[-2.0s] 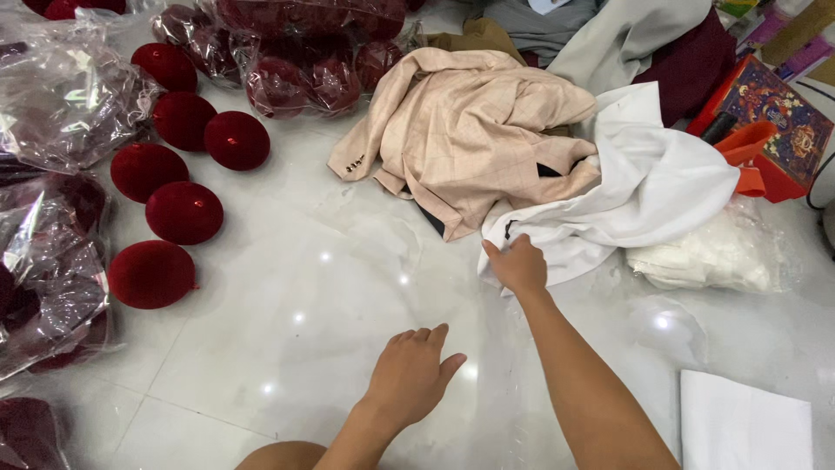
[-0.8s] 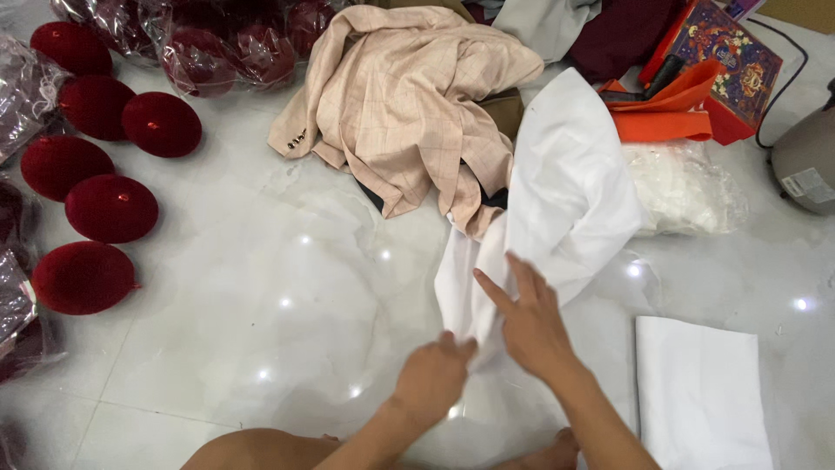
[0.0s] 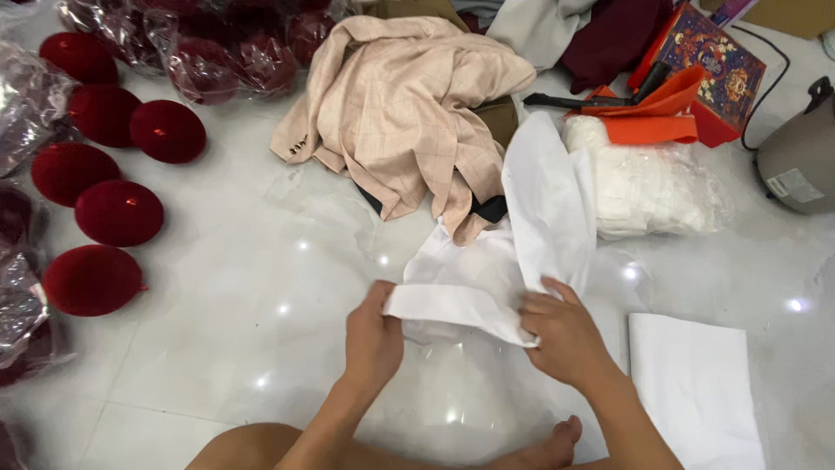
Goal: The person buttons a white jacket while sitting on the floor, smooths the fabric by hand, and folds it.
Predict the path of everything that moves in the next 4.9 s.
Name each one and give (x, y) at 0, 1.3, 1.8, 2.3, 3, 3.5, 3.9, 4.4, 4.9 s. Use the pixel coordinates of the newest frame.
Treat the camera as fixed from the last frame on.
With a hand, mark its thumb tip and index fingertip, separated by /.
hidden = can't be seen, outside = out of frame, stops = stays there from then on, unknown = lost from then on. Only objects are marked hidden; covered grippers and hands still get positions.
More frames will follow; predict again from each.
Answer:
white jacket: (509, 255) (694, 240) (496, 344) (505, 323) (475, 318) (472, 317) (458, 319) (471, 328) (470, 321)
left hand: (390, 316)/(403, 302) (409, 150)/(452, 135) (308, 274)/(305, 275) (429, 311)/(420, 282) (446, 283)/(416, 291) (381, 227)/(382, 241) (323, 208)/(340, 200) (313, 227)/(285, 217) (368, 219)/(378, 220)
right hand: (532, 331)/(527, 330) outside (561, 207)/(555, 184) (435, 316)/(445, 282) (486, 319)/(489, 301) (510, 322)/(510, 304) (511, 319)/(513, 314) (611, 288)/(629, 304) (637, 278)/(640, 279)

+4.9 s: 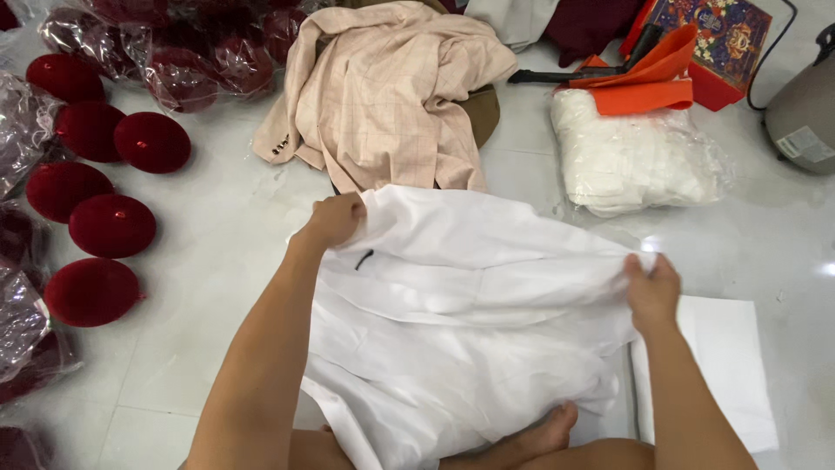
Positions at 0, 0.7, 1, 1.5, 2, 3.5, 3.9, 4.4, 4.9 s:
white jacket: (457, 313) (445, 307) (445, 305) (443, 305) (455, 304) (439, 263) (437, 263) (432, 296) (425, 306)
left hand: (347, 218)/(358, 218) (301, 188)/(293, 186) (392, 232)/(370, 205) (396, 261)/(367, 230) (450, 310)/(433, 273) (435, 296)/(415, 259) (435, 300)/(414, 268) (420, 296)/(403, 262) (409, 299)/(400, 265)
right hand: (628, 257)/(632, 258) (633, 281)/(662, 254) (533, 255)/(560, 226) (511, 281)/(559, 252) (593, 293)/(655, 291) (450, 307)/(470, 275) (473, 303)/(490, 272) (457, 310)/(468, 278) (415, 358)/(432, 323)

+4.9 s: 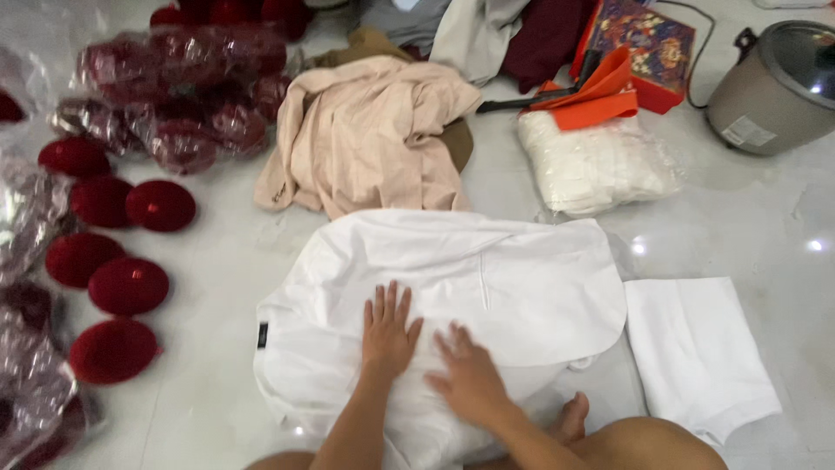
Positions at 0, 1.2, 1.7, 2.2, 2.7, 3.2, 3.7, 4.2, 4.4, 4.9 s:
white jacket: (437, 320) (411, 322) (410, 331) (411, 326) (425, 327) (425, 325) (433, 287) (431, 274) stops
left hand: (421, 316)/(408, 285) (373, 336)/(357, 316) (367, 335)/(336, 309) (395, 333)/(368, 303) (383, 320)/(357, 302) (384, 306)/(356, 280) (388, 245)/(364, 224) (384, 229)/(365, 211) (373, 273)/(357, 259) (368, 366)/(367, 344)
right hand: (434, 371)/(445, 335) (460, 402)/(477, 403) (514, 403)/(544, 399) (514, 355)/(514, 367) (624, 306)/(634, 315) (509, 288)/(516, 256) (484, 228)/(495, 205) (486, 216)/(500, 191) (483, 276)/(489, 235) (515, 368)/(491, 331)

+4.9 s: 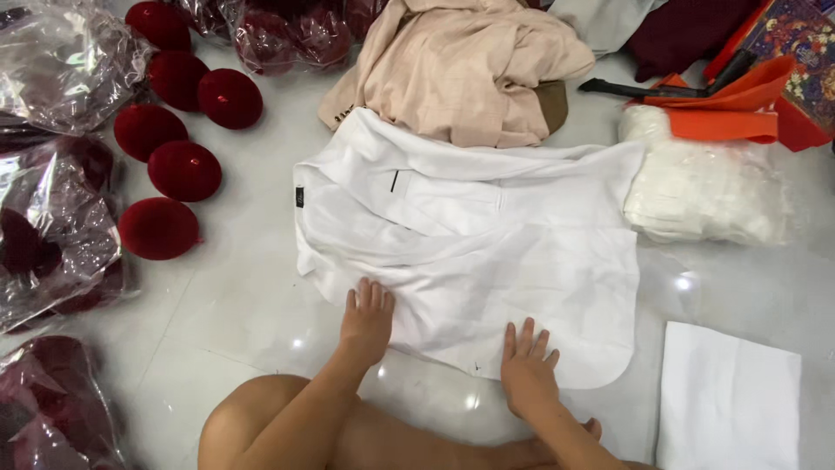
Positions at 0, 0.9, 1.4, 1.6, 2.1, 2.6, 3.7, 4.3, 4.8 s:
left hand: (380, 324)/(385, 302) (347, 319)/(348, 319) (361, 250)/(356, 250) (360, 238)/(347, 242) (324, 221)/(313, 214) (322, 271)/(289, 254) (296, 242)/(297, 250) (303, 274)/(306, 264) (336, 293)/(328, 290)
right hand: (527, 373)/(512, 329) (607, 368)/(610, 376) (614, 310)/(605, 305) (617, 298)/(604, 288) (604, 291)/(610, 276) (425, 367)/(445, 369) (465, 327)/(475, 321) (523, 374)/(539, 365) (631, 402)/(630, 395)

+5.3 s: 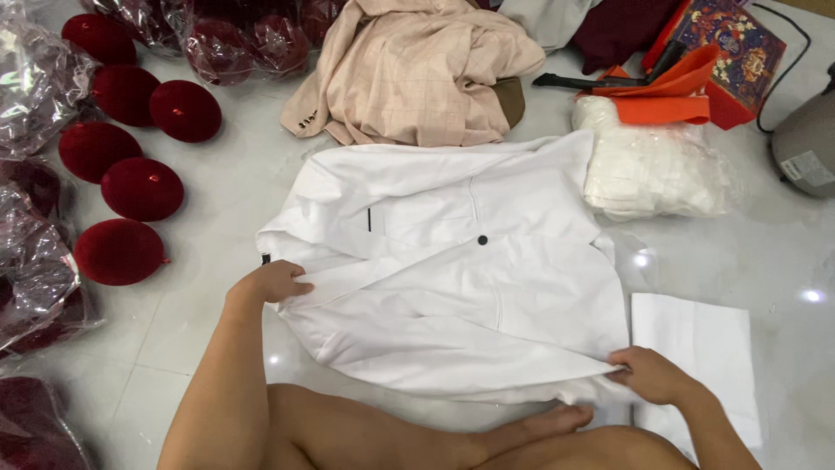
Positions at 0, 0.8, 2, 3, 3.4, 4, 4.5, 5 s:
left hand: (310, 288)/(303, 289) (336, 277)/(328, 273) (451, 324)/(432, 276) (431, 295)/(404, 257) (421, 270)/(391, 273) (372, 236)/(348, 241) (331, 198)/(333, 203) (342, 241)/(333, 247)
right hand: (609, 378)/(610, 386) (527, 323)/(552, 285) (474, 304)/(496, 272) (578, 279)/(596, 268) (585, 275)/(603, 265) (569, 249)/(598, 243) (602, 209)/(602, 219) (591, 243)/(589, 247)

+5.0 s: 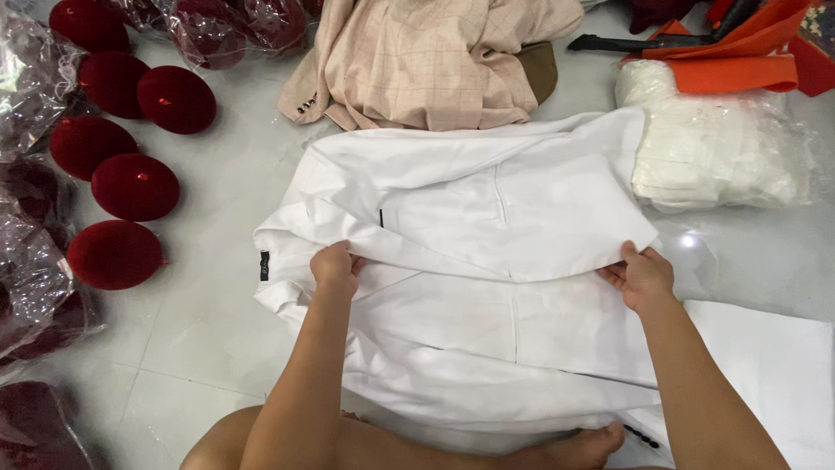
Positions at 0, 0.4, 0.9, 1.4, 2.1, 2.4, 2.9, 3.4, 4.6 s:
left hand: (346, 242)/(338, 247) (371, 265)/(344, 264) (486, 268)/(474, 283) (495, 253)/(493, 255) (501, 262)/(496, 263) (502, 269)/(496, 275) (497, 269)/(492, 277) (494, 266)/(487, 275) (489, 265)/(489, 280)
right hand: (632, 242)/(629, 246) (609, 243)/(610, 248) (505, 272)/(517, 257) (504, 272)/(518, 268) (501, 271)/(505, 272) (496, 271)/(504, 270) (502, 268)/(506, 270) (503, 261)/(507, 264) (500, 259)/(500, 270)

